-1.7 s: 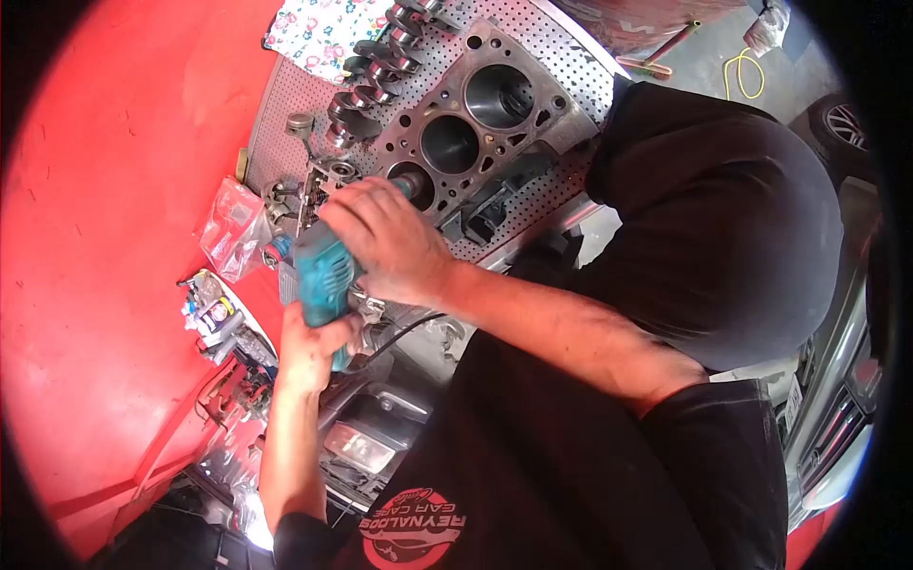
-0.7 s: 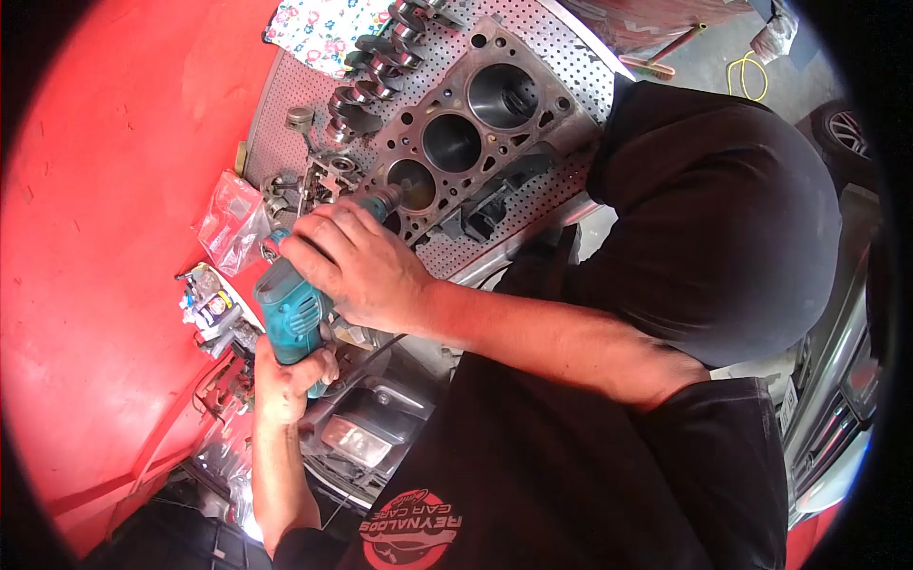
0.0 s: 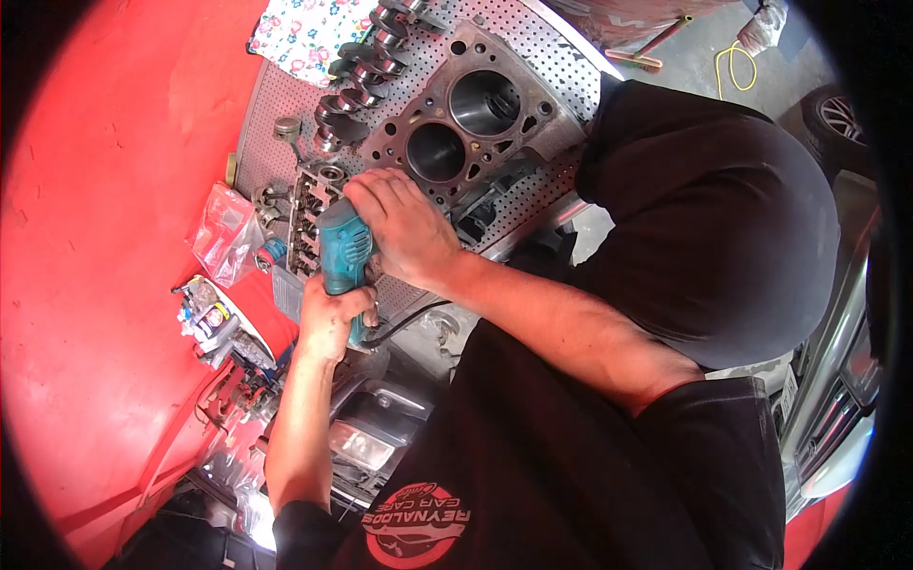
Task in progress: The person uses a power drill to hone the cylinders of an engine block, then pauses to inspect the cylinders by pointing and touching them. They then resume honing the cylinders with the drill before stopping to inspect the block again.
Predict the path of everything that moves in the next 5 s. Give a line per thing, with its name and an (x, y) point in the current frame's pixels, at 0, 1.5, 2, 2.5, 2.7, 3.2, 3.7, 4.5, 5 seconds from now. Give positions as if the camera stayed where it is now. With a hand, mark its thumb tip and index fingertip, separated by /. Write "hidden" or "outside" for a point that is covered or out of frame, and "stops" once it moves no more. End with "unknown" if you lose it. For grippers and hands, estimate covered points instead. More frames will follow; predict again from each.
teal corded power drill with sanding attachment: (347, 239) (282, 330) (322, 267) (349, 233) (349, 233) (295, 306) (268, 337) (332, 253) (352, 229)
left hand: (372, 295)/(370, 280) (312, 384)/(308, 360) (345, 325)/(347, 306) (372, 287)/(371, 276) (372, 285)/(371, 274) (315, 368)/(314, 336) (297, 395)/(290, 366) (352, 311)/(356, 292) (367, 291)/(372, 276)
right hand: (376, 232)/(351, 187) (297, 319)/(264, 281) (350, 257)/(316, 216) (381, 247)/(352, 185) (383, 247)/(353, 184) (314, 299)/(279, 260) (274, 327)/(243, 288) (359, 250)/(332, 204) (376, 244)/(356, 182)

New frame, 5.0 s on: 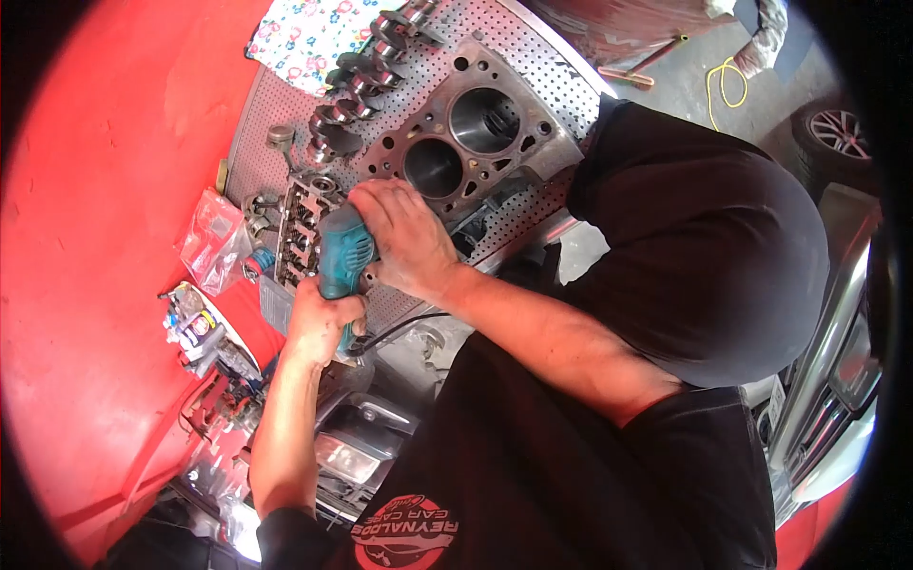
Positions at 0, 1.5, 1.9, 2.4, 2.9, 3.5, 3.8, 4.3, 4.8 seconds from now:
teal corded power drill with sanding attachment: (347, 242) (299, 302) (345, 250) (332, 274) (330, 421) (350, 462) (362, 456) (371, 448) (376, 444)
left hand: (360, 305)/(365, 290) (322, 362)/(324, 340) (359, 311)/(366, 294) (352, 328)/(356, 303) (361, 479)/(344, 427) (329, 466)/(328, 429) (340, 470)/(339, 433) (351, 461)/(358, 422) (355, 457)/(363, 420)
right hand: (370, 258)/(353, 194) (328, 289)/(295, 249) (367, 250)/(350, 201) (356, 272)/(329, 226) (335, 445)/(310, 459) (354, 456)/(333, 465) (414, 262)/(382, 208) (361, 271)/(370, 258) (338, 261)/(345, 251)

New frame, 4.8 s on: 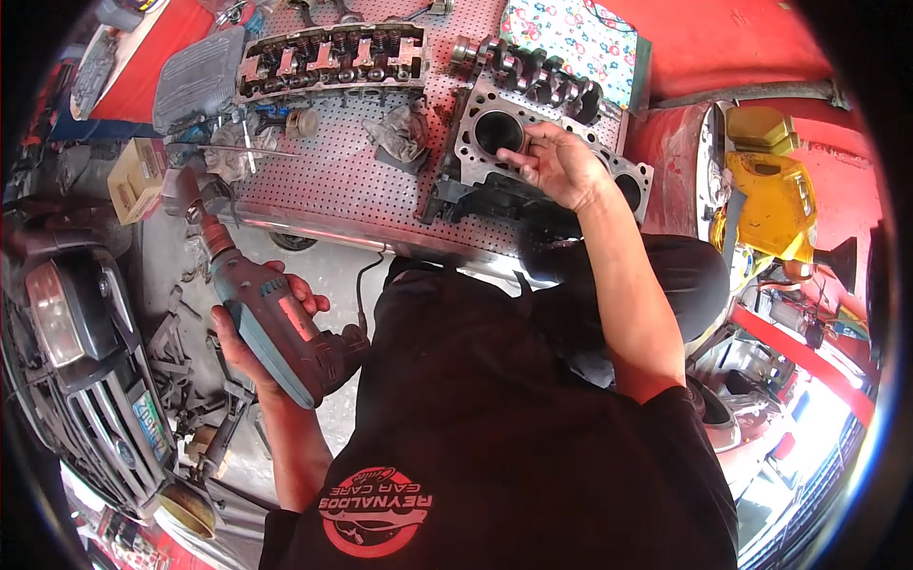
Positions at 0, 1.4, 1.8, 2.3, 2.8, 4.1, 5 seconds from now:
teal corded power drill with sanding attachment: (268, 316) (271, 318) (272, 313) (273, 314) (273, 315) (628, 271) (693, 318)
left hand: (204, 314)/(276, 264) (209, 309)/(275, 266) (210, 304)/(278, 262) (212, 305)/(276, 263) (213, 306)/(279, 264) (602, 281)/(613, 222) (517, 203)/(538, 168)
right hand: (526, 126)/(523, 128) (554, 119)/(536, 123) (545, 124)/(537, 125) (544, 126)/(534, 127) (535, 128)/(524, 132) (608, 333)/(622, 254) (711, 316)/(672, 305)

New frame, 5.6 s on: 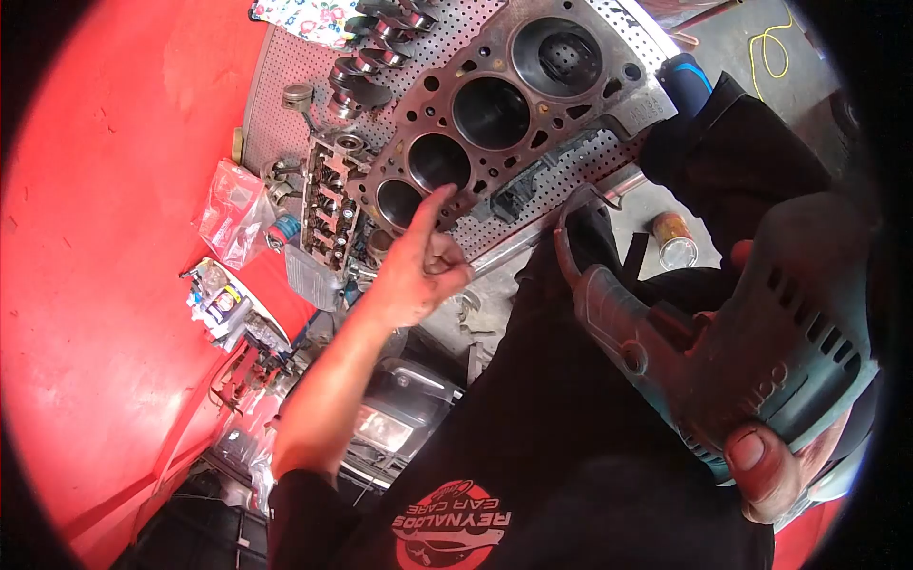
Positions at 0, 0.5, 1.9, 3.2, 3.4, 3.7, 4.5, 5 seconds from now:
teal corded power drill with sanding attachment: (785, 321) (776, 295) (765, 300) (649, 253) (657, 258) (667, 246) (621, 284) (625, 284)
left hand: (465, 274)/(451, 192) (402, 237)/(430, 181) (444, 223)/(451, 187) (391, 174)/(423, 132) (388, 180)/(427, 137) (399, 167)/(413, 146) (429, 145)/(354, 91) (409, 148)/(348, 90)
right hand: (766, 422)/(767, 241) (733, 454)/(751, 254) (716, 468)/(751, 217) (611, 325)/(664, 198) (608, 332)/(666, 199) (618, 325)/(671, 202) (564, 336)/(614, 214) (567, 327)/(617, 209)

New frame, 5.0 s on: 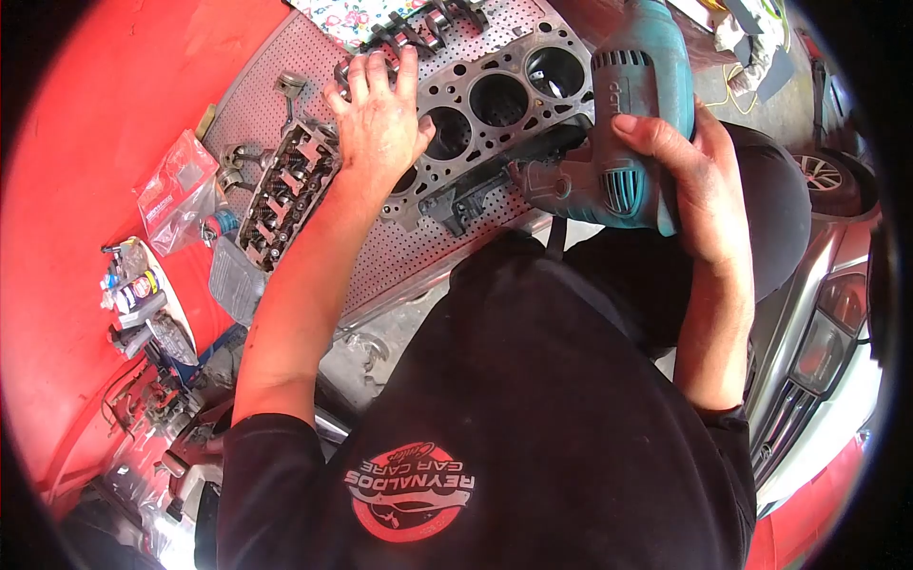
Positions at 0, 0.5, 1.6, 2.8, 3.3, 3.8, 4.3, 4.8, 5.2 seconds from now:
teal corded power drill with sanding attachment: (641, 114) (642, 114) (654, 124) (661, 127) (651, 118) (645, 109) (650, 106) (641, 104) (619, 115)
left hand: (422, 116)/(409, 46) (416, 111)/(406, 47) (386, 175)/(414, 141) (426, 197)/(436, 158) (385, 178)/(377, 144) (399, 179)/(425, 143) (400, 195)/(426, 148) (389, 161)/(418, 126) (492, 238)/(446, 137)
right hand: (625, 115)/(625, 97) (625, 113)/(625, 98) (637, 136)/(634, 102) (644, 138)/(648, 111) (637, 138)/(642, 102) (633, 126)/(630, 92) (641, 120)/(640, 87) (628, 123)/(627, 86) (608, 125)/(606, 98)

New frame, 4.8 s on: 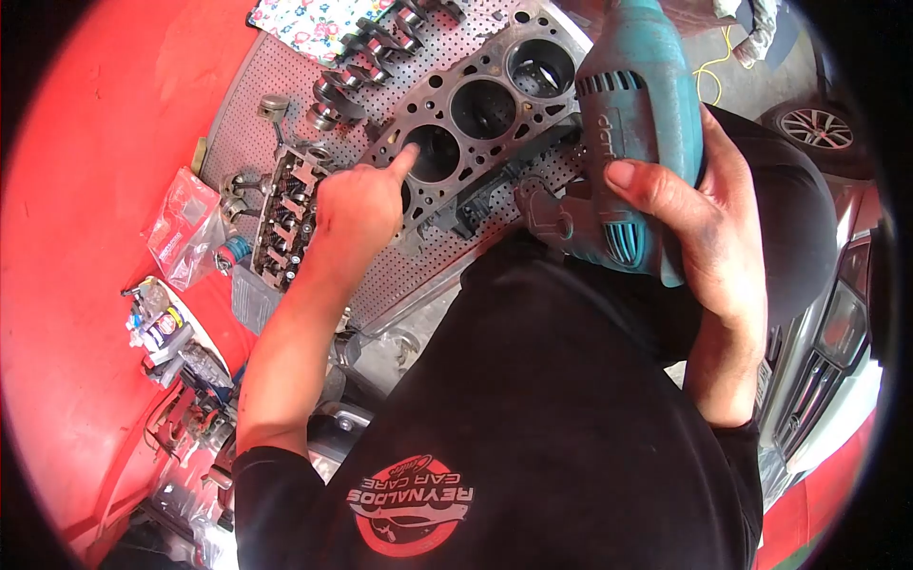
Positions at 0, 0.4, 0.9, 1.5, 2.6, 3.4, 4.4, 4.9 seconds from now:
teal corded power drill with sanding attachment: (639, 128) (612, 152) (304, 286) (283, 336) (343, 188) (350, 151) (386, 119) (404, 116)
left hand: (378, 193)/(403, 148) (486, 284)/(421, 187) (402, 360)/(345, 318) (353, 441)/(328, 365) (362, 322)/(351, 255) (347, 282)/(346, 224) (378, 226)/(381, 192) (391, 213)/(401, 184)
right hand: (622, 170)/(622, 96) (596, 178)/(597, 121) (315, 412)/(360, 264) outside (382, 186)/(362, 102) (388, 156)/(389, 62) (413, 130)/(425, 50) (423, 133)/(442, 50)

